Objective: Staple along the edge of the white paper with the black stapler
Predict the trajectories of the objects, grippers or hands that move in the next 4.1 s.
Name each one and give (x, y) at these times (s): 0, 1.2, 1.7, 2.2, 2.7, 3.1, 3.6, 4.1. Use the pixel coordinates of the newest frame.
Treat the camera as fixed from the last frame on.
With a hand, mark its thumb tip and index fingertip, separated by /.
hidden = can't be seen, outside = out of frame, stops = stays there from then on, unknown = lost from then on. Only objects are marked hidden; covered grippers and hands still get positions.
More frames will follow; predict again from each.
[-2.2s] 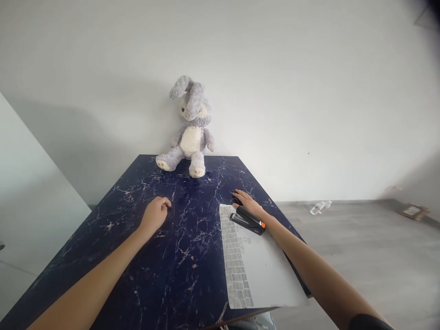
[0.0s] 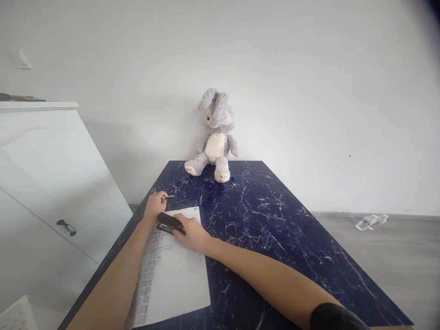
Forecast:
black stapler: (170, 225) (216, 203) (247, 196) (225, 212) (223, 214) (196, 234) (175, 242) (219, 236)
white paper with pencil drawing: (173, 264) (173, 264) (173, 267) (176, 276) (178, 276) (177, 272) (177, 273) (219, 263)
left hand: (162, 200)/(167, 197) (173, 203)/(177, 206) (189, 218)/(190, 212) (201, 217)/(203, 212) (198, 219)/(202, 216) (192, 214)/(195, 212) (177, 203)/(181, 204) (182, 205)/(187, 207)
right hand: (175, 231)/(171, 221) (220, 213)/(220, 203) (242, 196)/(244, 188) (226, 216)/(222, 207) (225, 217)/(218, 205) (197, 238)/(191, 225) (181, 249)/(171, 236) (223, 240)/(215, 226)

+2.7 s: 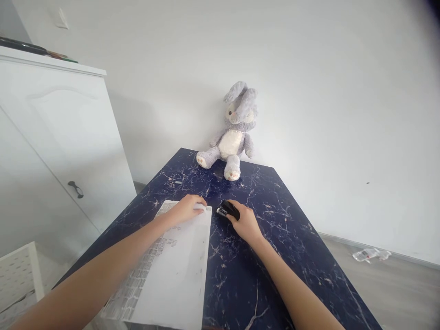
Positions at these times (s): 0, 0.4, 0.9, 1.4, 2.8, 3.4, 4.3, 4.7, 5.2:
black stapler: (229, 211) (201, 224) (179, 227) (222, 231) (233, 232) (263, 210) (256, 213) (253, 211) (249, 209)
white paper with pencil drawing: (175, 259) (174, 255) (175, 257) (217, 257) (220, 258) (216, 261) (215, 262) stops
left hand: (203, 210)/(207, 208) (197, 204)/(200, 203) (185, 190)/(188, 192) (190, 193)/(193, 196) (226, 217)/(237, 212) (219, 214)/(239, 216) (218, 217)/(237, 218) (217, 220)/(239, 219) (220, 219)/(242, 221)
right hand: (230, 214)/(226, 201) (201, 228)/(198, 215) (183, 235)/(175, 220) (226, 236)/(220, 221) (237, 239)/(235, 232) (264, 215)/(263, 212) (257, 217)/(252, 207) (249, 210)/(247, 204) (250, 204)/(246, 208)

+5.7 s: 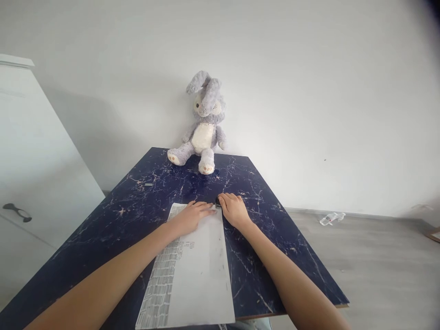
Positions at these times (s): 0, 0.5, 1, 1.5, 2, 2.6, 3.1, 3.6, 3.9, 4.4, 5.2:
black stapler: (220, 201) (219, 201) (219, 202) (216, 203) (229, 198) (236, 189) (240, 188) (249, 189) (245, 189) (240, 191) (242, 191)
left hand: (194, 217)/(216, 213) (195, 215)/(216, 212) (195, 216)/(216, 213) (195, 215)/(215, 214) (193, 216)/(214, 213) (192, 216)/(213, 211) (192, 215)/(214, 211) (168, 186)/(175, 184) (144, 187)/(151, 182) (148, 183)/(151, 182) (150, 183)/(153, 184)
right hand: (220, 198)/(219, 201) (220, 198)/(218, 201) (218, 199)/(218, 202) (215, 202)/(218, 206) (235, 200)/(228, 192) (238, 191)/(240, 180) (240, 191)/(244, 180) (245, 191)/(255, 180) (243, 192)/(250, 181) (239, 194)/(245, 182) (241, 193)/(247, 182)

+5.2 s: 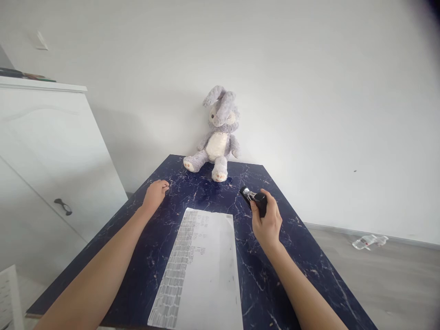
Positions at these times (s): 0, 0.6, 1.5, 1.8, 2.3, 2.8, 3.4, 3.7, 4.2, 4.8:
black stapler: (254, 200) (259, 198) (249, 201) (234, 211) (215, 225) (220, 227) (220, 227) (220, 226) (220, 227) (215, 216)
left hand: (167, 187)/(170, 188) (167, 188)/(169, 190) (173, 191)/(173, 190) (173, 191)/(173, 189) (204, 213)/(207, 216) (204, 236)/(207, 223) (208, 234)/(208, 226) (209, 234)/(208, 226) (209, 235)/(207, 226) (205, 211)/(207, 212)
right hand: (254, 203)/(260, 191) (259, 201)/(266, 190) (248, 201)/(251, 189) (231, 213)/(230, 198) (213, 232)/(208, 214) (238, 232)/(219, 219) (239, 231)/(219, 218) (239, 231)/(219, 219) (229, 233)/(216, 221) (220, 229)/(207, 221)

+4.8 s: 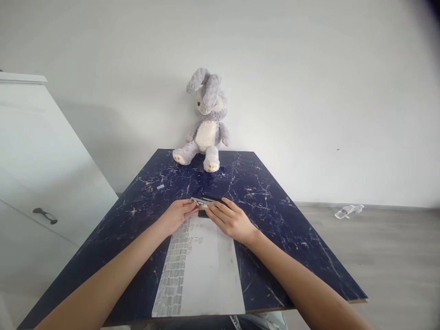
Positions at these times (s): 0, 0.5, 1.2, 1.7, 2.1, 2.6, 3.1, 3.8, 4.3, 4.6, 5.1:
black stapler: (210, 206) (210, 205) (217, 214) (215, 215) (215, 215) (215, 215) (215, 214) (212, 214) stops
silver strip of staples: (160, 187) (160, 187) (160, 187) (160, 187) (166, 186) (173, 184) (183, 190) (186, 210) (187, 210) hidden hidden
silver strip of staples: hidden hidden (207, 215) (224, 194) (258, 190) stops
left hand: (199, 203)/(201, 203) (190, 200)/(194, 202) (204, 219)/(197, 226) (181, 191)/(180, 198) (159, 190)/(163, 188) (175, 186)/(171, 187) (182, 191)/(183, 187) (196, 216)/(198, 213) (195, 216)/(197, 215) (188, 215)/(191, 214) (199, 215)/(199, 212)
right hand: (216, 218)/(202, 212) (222, 210)/(208, 204) (216, 220)/(215, 200) (232, 197)/(228, 196) (263, 191)/(261, 192) (241, 190)/(236, 189) (219, 209)/(217, 199) (215, 221)/(210, 210) (214, 221)/(210, 210) (215, 220)/(211, 211) (211, 218)/(209, 210)

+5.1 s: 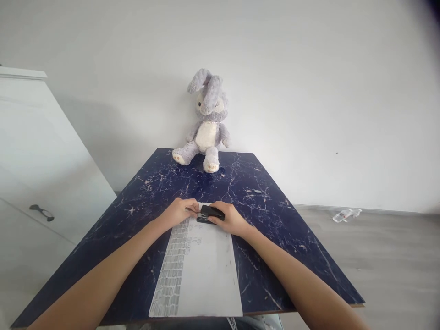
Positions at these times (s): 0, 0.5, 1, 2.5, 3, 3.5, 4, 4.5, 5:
black stapler: (210, 214) (211, 215) (238, 199) (227, 203) (221, 205) (202, 228) (269, 227) (243, 226) (171, 215)
white paper with pencil drawing: (199, 259) (199, 259) (191, 270) (196, 269) (197, 268) (203, 265) (266, 256) (241, 257) (160, 251)
left hand: (198, 215)/(198, 212) (203, 216)/(204, 209) (206, 231)/(215, 212) (211, 232)/(221, 217) (198, 208)/(203, 207) (186, 201)/(192, 203) (185, 196)/(190, 200) (132, 186)/(140, 182) (126, 188)/(129, 184)
right hand: (210, 219)/(208, 211) (210, 219)/(208, 210) (237, 200)/(234, 195) (224, 202)/(224, 206) (216, 208)/(218, 203) (207, 233)/(205, 225) (275, 201)/(265, 199) (224, 201)/(229, 188) (158, 195)/(167, 181)

